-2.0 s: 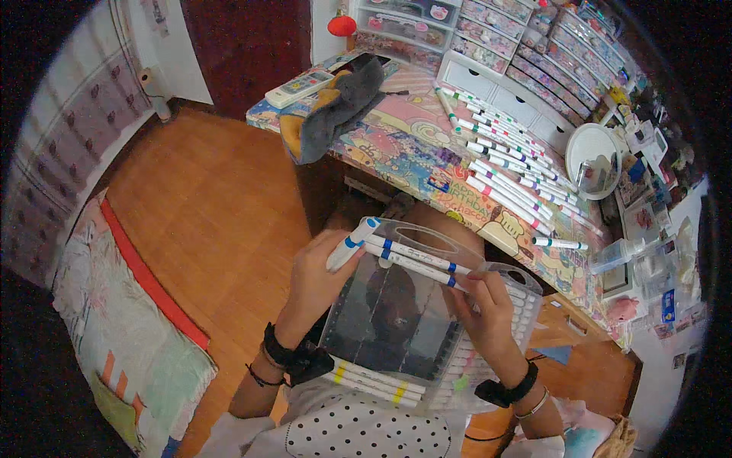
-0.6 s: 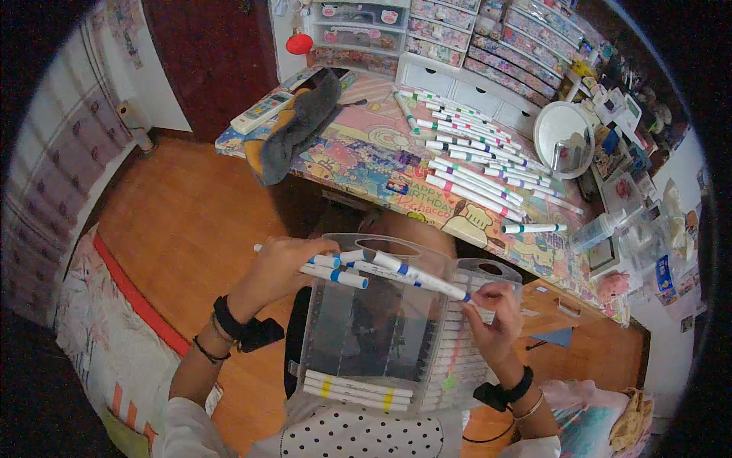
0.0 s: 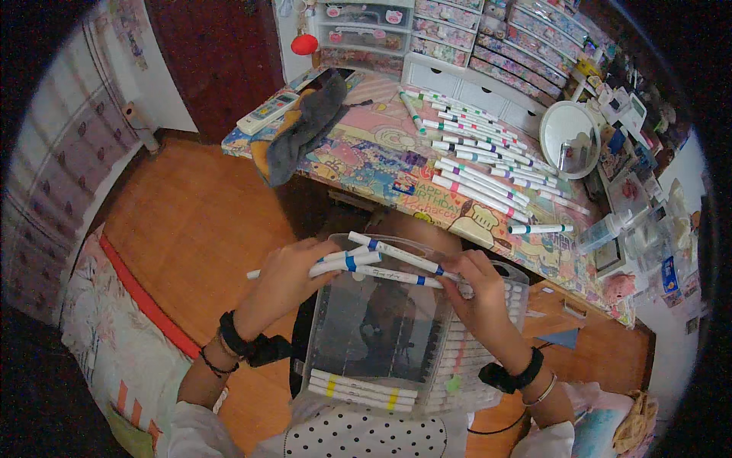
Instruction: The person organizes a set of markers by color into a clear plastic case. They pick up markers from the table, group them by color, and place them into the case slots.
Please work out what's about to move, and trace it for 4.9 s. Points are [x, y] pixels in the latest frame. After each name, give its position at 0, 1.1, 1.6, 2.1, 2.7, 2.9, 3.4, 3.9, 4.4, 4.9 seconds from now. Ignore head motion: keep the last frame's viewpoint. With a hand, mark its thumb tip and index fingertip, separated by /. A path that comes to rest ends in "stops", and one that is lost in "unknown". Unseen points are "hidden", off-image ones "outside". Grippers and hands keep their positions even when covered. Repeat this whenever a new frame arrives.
white marker with navy bands: [405, 256] [392, 262] stops
white marker with royal blue bands: [397, 276] [388, 274] [389, 273] [389, 272] [388, 273] [388, 273] [388, 273] [390, 273] [388, 274] [416, 286]
white marker with blue bands: hidden [332, 238] [333, 236] [335, 236] [334, 236] [335, 236] [331, 237] [332, 242] [331, 244] [275, 273]
white marker with sky blue bands: [332, 266] [322, 229] [322, 227] [324, 227] [322, 227] [323, 227] [320, 225] [319, 233] [322, 236] [243, 252]
left hand: [336, 274]/[336, 254] [345, 254]/[336, 258] [344, 254]/[336, 259] [345, 251]/[340, 255] [347, 251]/[340, 253] [347, 249]/[340, 253] [343, 250]/[338, 254] [343, 262]/[339, 260] [342, 265]/[340, 264] [289, 253]/[308, 252]
right hand: [447, 281]/[449, 264] [450, 282]/[437, 262] [446, 277]/[437, 259] [451, 277]/[446, 266] [448, 282]/[441, 265] [446, 278]/[438, 266] [446, 282]/[435, 265] [439, 299]/[436, 280] [437, 301]/[432, 285] [411, 326]/[412, 298]

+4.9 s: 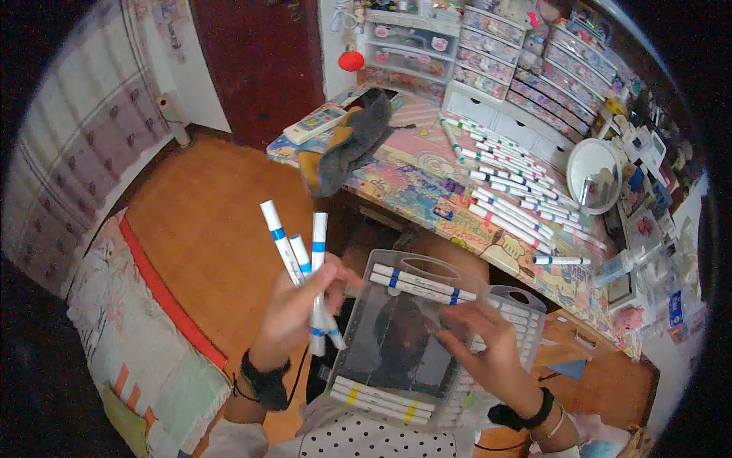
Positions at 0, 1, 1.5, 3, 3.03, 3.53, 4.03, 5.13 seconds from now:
white marker with blue bands: [318, 281] [398, 285] [401, 283] [458, 272] [456, 275] [435, 291] [422, 302] [421, 301]
white marker with sky blue bands: [288, 256] [371, 293] [377, 291] [314, 304] [317, 303] [343, 276] [355, 294] [348, 280]
white marker with light blue bands: [315, 289] [388, 322] [392, 320] [309, 280] [311, 280] [354, 274] hidden [356, 283]
left hand: [335, 262]/[351, 264] [405, 294]/[443, 279] [411, 297]/[447, 285] [305, 236]/[321, 250] [305, 235]/[321, 249] [382, 283]/[384, 269] [373, 288]/[374, 276] [381, 288]/[378, 288]
right hand: [438, 341]/[442, 316] [398, 351]/[406, 345] [400, 346]/[408, 338] [493, 291]/[496, 282] [491, 293]/[495, 285] [488, 291]/[478, 304] [463, 322]/[468, 310] [460, 336]/[458, 312]

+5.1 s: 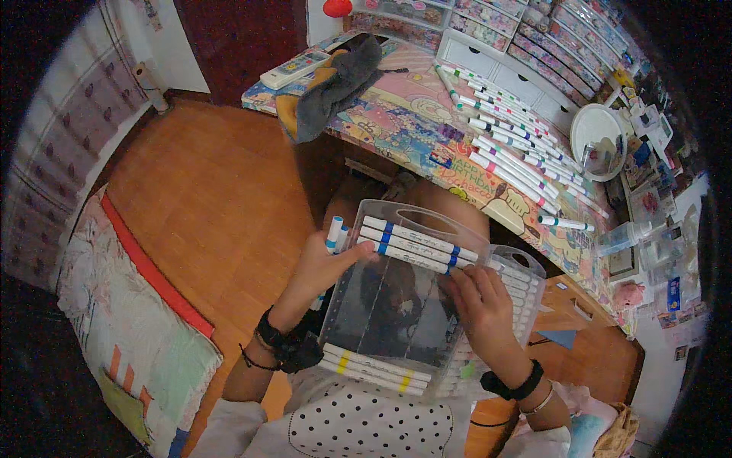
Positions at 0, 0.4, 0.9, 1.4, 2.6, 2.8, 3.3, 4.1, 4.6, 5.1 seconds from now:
white marker with sky blue bands: [333, 236] [335, 236] [280, 276] [353, 273] [413, 281] [416, 276] [420, 287] [414, 275] stops
white marker with light blue bands: [342, 239] [343, 239] [305, 272] [337, 276] [316, 277] [321, 271] [320, 279] [279, 290] [334, 257] [338, 259]
left hand: [370, 244]/[367, 244] [367, 244]/[369, 243] [307, 221]/[321, 225] [285, 214]/[321, 220] [345, 251]/[349, 242] [354, 257]/[359, 250] [353, 262]/[351, 239] [285, 237]/[303, 232] [367, 255]/[366, 255] [372, 258]/[370, 254]
right hand: [457, 299]/[456, 272] [457, 296]/[453, 269] [431, 319]/[429, 294] [399, 322]/[398, 313] [466, 304]/[464, 280] [459, 303]/[459, 276] [464, 299]/[464, 280] [448, 304]/[452, 285] [442, 296]/[443, 275] [457, 297]/[454, 281]

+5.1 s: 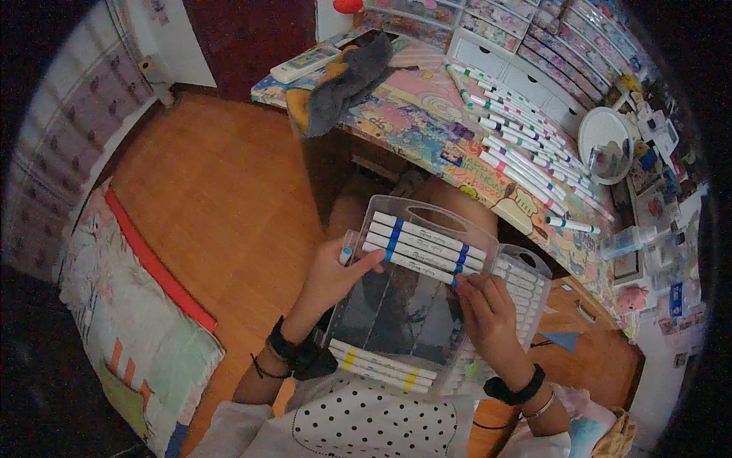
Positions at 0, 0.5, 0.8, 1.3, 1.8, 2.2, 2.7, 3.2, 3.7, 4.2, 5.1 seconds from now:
clear plastic marker case: [432, 305] [431, 302] [433, 305] [433, 305] [433, 305] [433, 304] [435, 304] [441, 307] [443, 309] [439, 309] [447, 309]
white marker with light blue bands: [345, 255] [343, 254] [302, 243] [402, 313] [419, 274] stops
left hand: [380, 254]/[378, 251] [379, 252]/[379, 249] [334, 231]/[337, 232] [361, 273]/[368, 269] [372, 270]/[352, 217] [381, 261]/[384, 247] [379, 259]/[384, 249] [377, 260]/[379, 245] [363, 267]/[369, 255] [354, 285]/[362, 276] [350, 400]/[403, 356]
right hand: [464, 296]/[461, 279] [462, 304]/[455, 276] [457, 313]/[454, 281] [435, 328]/[425, 308] [451, 300]/[454, 281] [444, 300]/[441, 275] [451, 305]/[433, 274] [419, 328]/[436, 266] [401, 344]/[414, 262] [404, 394]/[395, 362] [399, 375]/[399, 340]

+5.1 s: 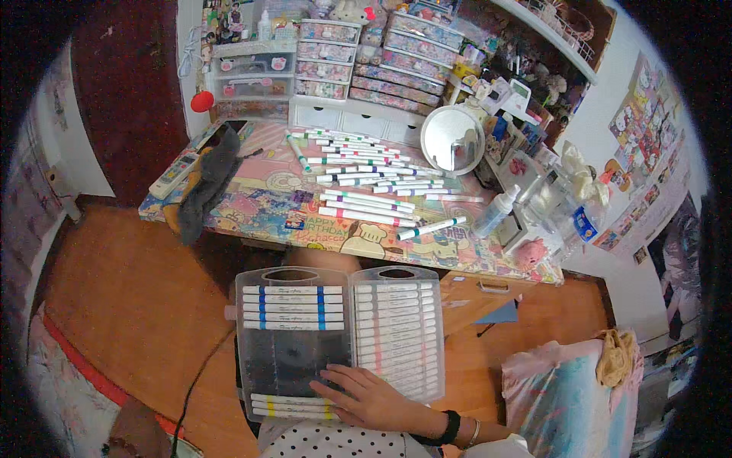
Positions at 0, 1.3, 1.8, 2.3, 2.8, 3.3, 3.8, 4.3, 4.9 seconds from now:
white marker with pale gray bands: [368, 210] [368, 210] [368, 210] [368, 210] [368, 210] [368, 210] [368, 210] [385, 208] [383, 304]
left hand: [245, 420]/[254, 379] [342, 414]/[364, 377] [304, 415]/[327, 374] [328, 416]/[350, 378] [337, 413]/[360, 378] [367, 411]/[385, 380] [305, 307]/[339, 268] [360, 246]/[374, 220] [366, 334]/[368, 312]
right hand: [333, 411]/[314, 383] [335, 413]/[321, 386] [339, 411]/[323, 386] [336, 410]/[322, 386] [337, 411]/[324, 386] [335, 411]/[322, 387] [437, 250]/[440, 234] [425, 209]/[431, 202] [420, 282]/[426, 248]

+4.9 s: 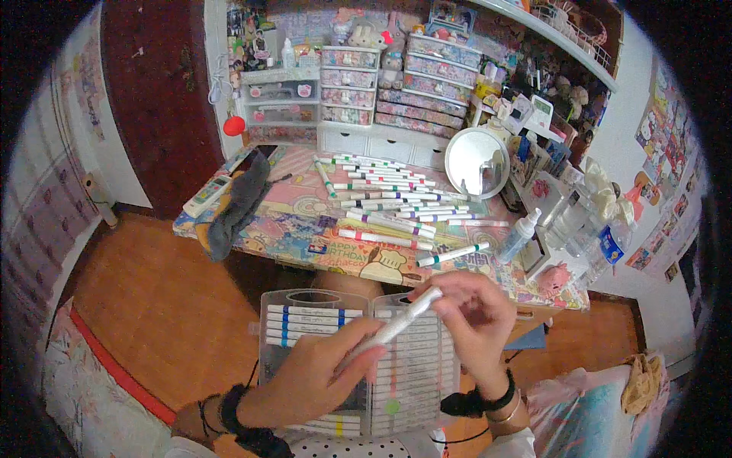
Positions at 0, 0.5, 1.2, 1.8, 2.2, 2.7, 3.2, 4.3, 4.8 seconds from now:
white marker with pale gray bands: [391, 329] [346, 332] [346, 344] [353, 343] [332, 333] [344, 353] [391, 389] [341, 354] [341, 349]
left hand: [373, 356]/[378, 335] [351, 359]/[340, 328] [359, 374]/[348, 341] [352, 368]/[339, 332] [337, 359]/[334, 329] [348, 380]/[358, 356] [366, 405]/[369, 375] [348, 383]/[333, 346] [334, 377]/[354, 353]
right hand: [427, 309]/[434, 277] [362, 332]/[368, 314] [358, 337]/[358, 324] [371, 347]/[374, 338] [444, 257]/[449, 261] [368, 345]/[363, 310] [372, 328]/[368, 312] [363, 353]/[365, 335] [414, 302]/[417, 305]

